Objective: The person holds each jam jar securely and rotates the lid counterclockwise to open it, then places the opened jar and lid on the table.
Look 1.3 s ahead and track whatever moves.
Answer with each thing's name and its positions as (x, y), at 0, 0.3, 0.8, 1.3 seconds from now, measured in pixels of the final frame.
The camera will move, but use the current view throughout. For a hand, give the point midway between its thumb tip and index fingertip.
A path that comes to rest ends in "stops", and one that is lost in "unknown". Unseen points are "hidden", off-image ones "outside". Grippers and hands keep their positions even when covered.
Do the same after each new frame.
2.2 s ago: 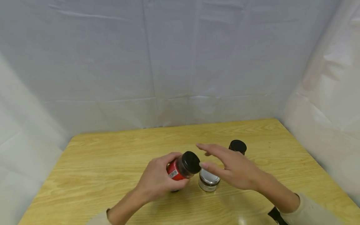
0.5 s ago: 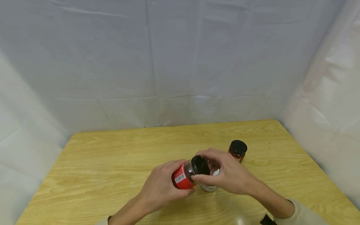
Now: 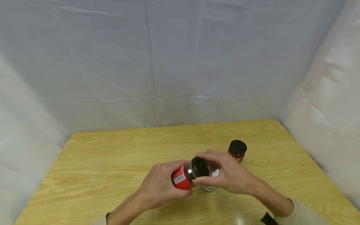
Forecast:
right hand: (188, 170) (188, 164) (190, 162) (192, 166)

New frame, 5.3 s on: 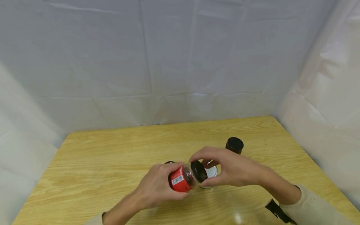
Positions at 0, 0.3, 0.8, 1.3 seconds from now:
right hand: (191, 170) (189, 160) (191, 166) (189, 164)

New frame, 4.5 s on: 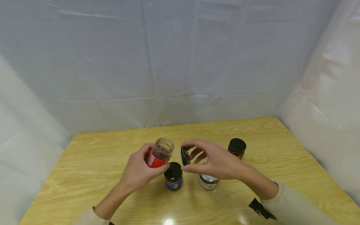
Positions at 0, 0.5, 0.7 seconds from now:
glass jam jar with red label: (160, 154) (151, 150) (149, 149)
black jar lid with white underside: (185, 157) (175, 153) (170, 151)
left hand: (161, 155) (152, 151) (151, 150)
right hand: (178, 155) (168, 151) (163, 149)

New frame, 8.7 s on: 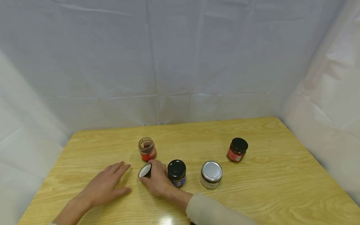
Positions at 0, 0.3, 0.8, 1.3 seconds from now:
right hand: (142, 167) (143, 169) (143, 168) (135, 162)

